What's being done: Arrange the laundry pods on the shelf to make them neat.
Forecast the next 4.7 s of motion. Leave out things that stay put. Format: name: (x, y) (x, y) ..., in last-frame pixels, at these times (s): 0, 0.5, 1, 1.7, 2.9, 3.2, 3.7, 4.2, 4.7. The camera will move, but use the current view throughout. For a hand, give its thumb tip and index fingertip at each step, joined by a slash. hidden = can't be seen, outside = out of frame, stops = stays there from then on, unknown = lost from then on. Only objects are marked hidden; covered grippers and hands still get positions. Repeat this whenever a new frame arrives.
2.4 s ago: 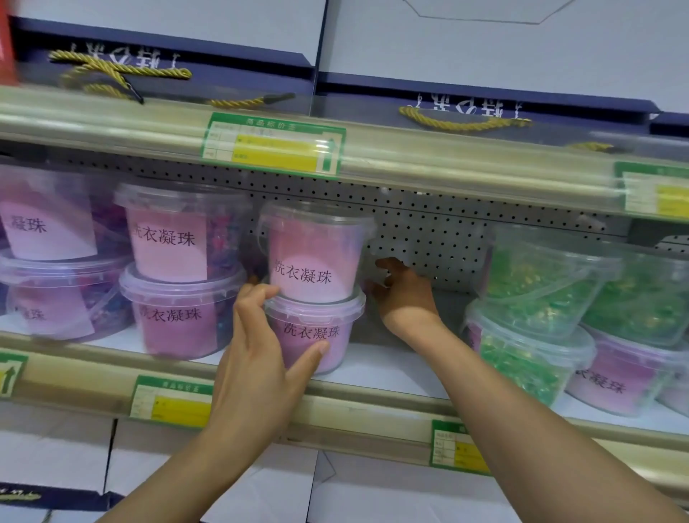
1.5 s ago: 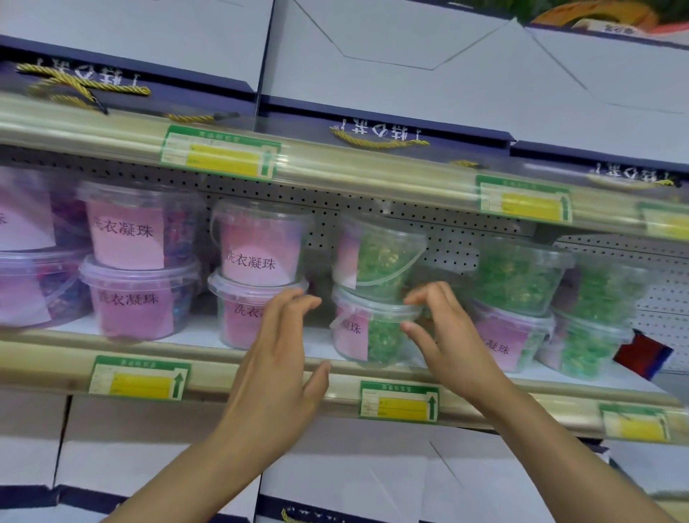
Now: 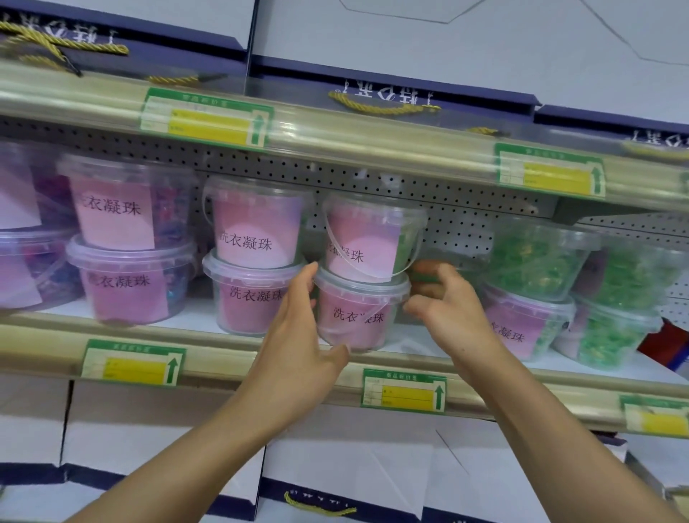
single green laundry pod tub: (452, 270) (452, 270) (452, 270) (452, 270) (451, 282) (441, 279) (422, 277) (411, 283) (398, 285)
left hand: (349, 343)/(323, 255) (354, 313)/(320, 226) (347, 310)/(317, 233) (333, 336)/(319, 252) (344, 305)/(335, 274) stops
right hand: (401, 299)/(403, 266) (383, 250)/(403, 234) (385, 257)/(393, 234) (387, 281)/(387, 272) (443, 264)/(436, 256) (438, 273)/(428, 254) (424, 262)/(412, 237) (427, 265)/(409, 240) (408, 267)/(408, 254)

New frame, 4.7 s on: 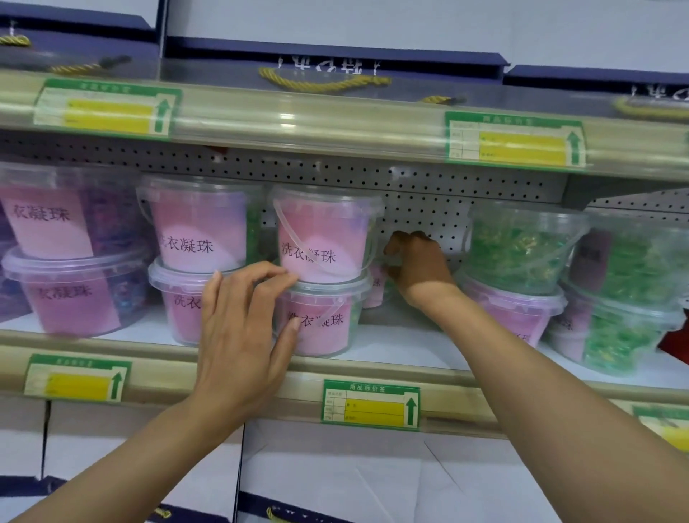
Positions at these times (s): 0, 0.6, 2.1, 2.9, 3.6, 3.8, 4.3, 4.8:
stacked pair of green laundry pod tubs: (519, 278) (519, 278) (460, 277) (456, 281) (444, 281) (444, 281) (459, 281) (465, 282)
left hand: (295, 314)/(290, 273) (294, 315)/(291, 274) (449, 275)/(415, 245) (427, 303)/(418, 240) (422, 332)/(426, 252) (428, 318)/(414, 229) (427, 309)/(410, 234) (422, 325)/(418, 260)
right hand: (387, 264)/(389, 250) (376, 263)/(372, 250) (488, 230)/(498, 234) (500, 240)/(482, 254) (489, 312)/(480, 291) (489, 276)/(511, 261) (484, 240)/(475, 244) (481, 278)/(459, 264)

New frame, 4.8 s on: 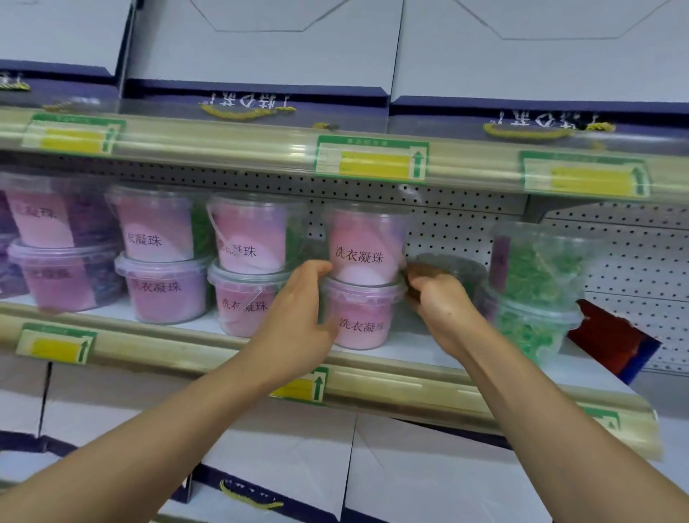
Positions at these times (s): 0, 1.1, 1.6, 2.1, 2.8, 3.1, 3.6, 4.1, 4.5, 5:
stacked pair of green laundry pod tubs: (535, 294) (535, 294) (535, 294) (535, 294) (535, 294) (535, 294) (535, 294) (510, 302) (466, 296) (465, 298)
single green laundry pod tub: (450, 275) (436, 294) (418, 294) (403, 289) (393, 282) (397, 277) (408, 267) (408, 267) (408, 267) hidden
single green laundry pod tub: hidden hidden hidden hidden hidden hidden hidden (581, 290) (581, 290) (539, 302)
left hand: (331, 313)/(333, 258) (331, 307)/(333, 286) (332, 305)/(333, 284) (330, 307)/(334, 285) (322, 309)/(329, 287) (322, 308)/(330, 286) (410, 326)/(425, 295) (451, 328)/(458, 285) (438, 323)/(440, 297) (433, 325)/(441, 300)
right hand: (405, 279)/(393, 266) (450, 259)/(444, 247) (414, 271)/(411, 262) (417, 280)/(405, 265) (397, 274)/(397, 262) (397, 275)/(397, 259) (550, 316)/(565, 289) (544, 334)/(557, 316) (498, 322)/(497, 299) (566, 309)/(561, 281)

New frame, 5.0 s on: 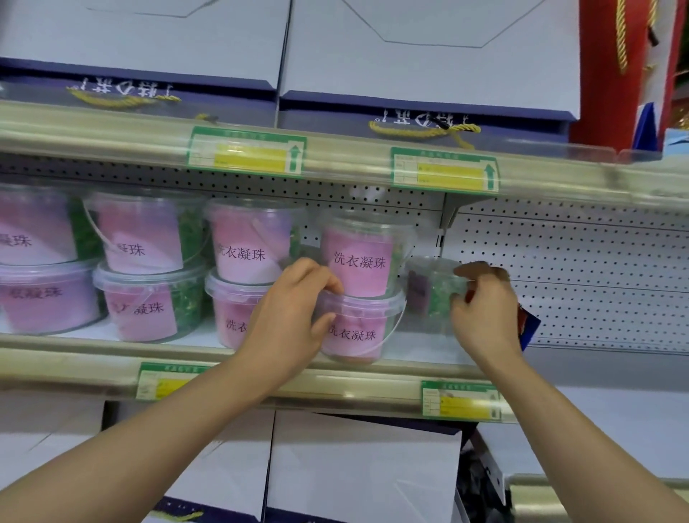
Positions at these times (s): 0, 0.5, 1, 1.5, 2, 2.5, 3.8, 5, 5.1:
stacked pair of green laundry pod tubs: (251, 276) (251, 276) (251, 276) (251, 276) (251, 276) (251, 276) (261, 276) (288, 279) (288, 279)
stacked pair of green laundry pod tubs: (364, 288) (365, 287) (365, 287) (365, 287) (365, 287) (364, 288) (360, 286) (336, 284) (336, 284)
single green laundry pod tub: (434, 289) (429, 288) (413, 293) (406, 282) hidden hidden hidden hidden hidden
left hand: (334, 316)/(339, 291) (334, 314)/(341, 295) (330, 318)/(338, 298) (334, 315)/(342, 298) (332, 317)/(334, 280) (330, 319)/(329, 251) (232, 304)/(226, 277) (18, 306)/(11, 264) (15, 299)/(7, 266)
right hand: (462, 294)/(459, 270) (444, 285)/(455, 272) (411, 287)/(415, 271) (401, 281)/(400, 265) (417, 277)/(408, 246) (380, 311)/(398, 268) (373, 319)/(368, 295) (153, 313)/(157, 275) (155, 311)/(155, 281)

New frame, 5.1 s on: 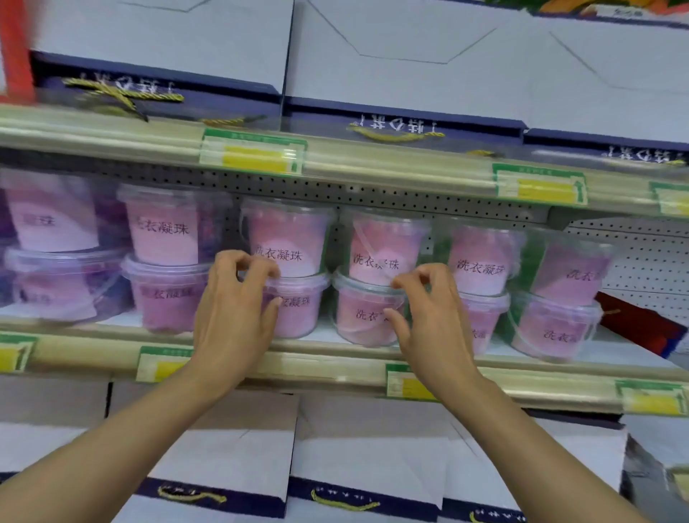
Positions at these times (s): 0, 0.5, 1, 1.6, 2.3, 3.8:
stacked pair of purple laundry pod tubs: (172, 260) (172, 260) (172, 260) (172, 260) (184, 261) (136, 257)
left hand: (271, 307)/(270, 278) (277, 297)/(279, 275) (250, 330)/(248, 274) (56, 340)/(55, 283) (36, 283)/(27, 252) outside
right hand: (391, 319)/(398, 292) (396, 305)/(403, 288) (383, 323)/(394, 280) (241, 331)/(241, 292) (195, 301)/(178, 278) (65, 318)/(67, 264)

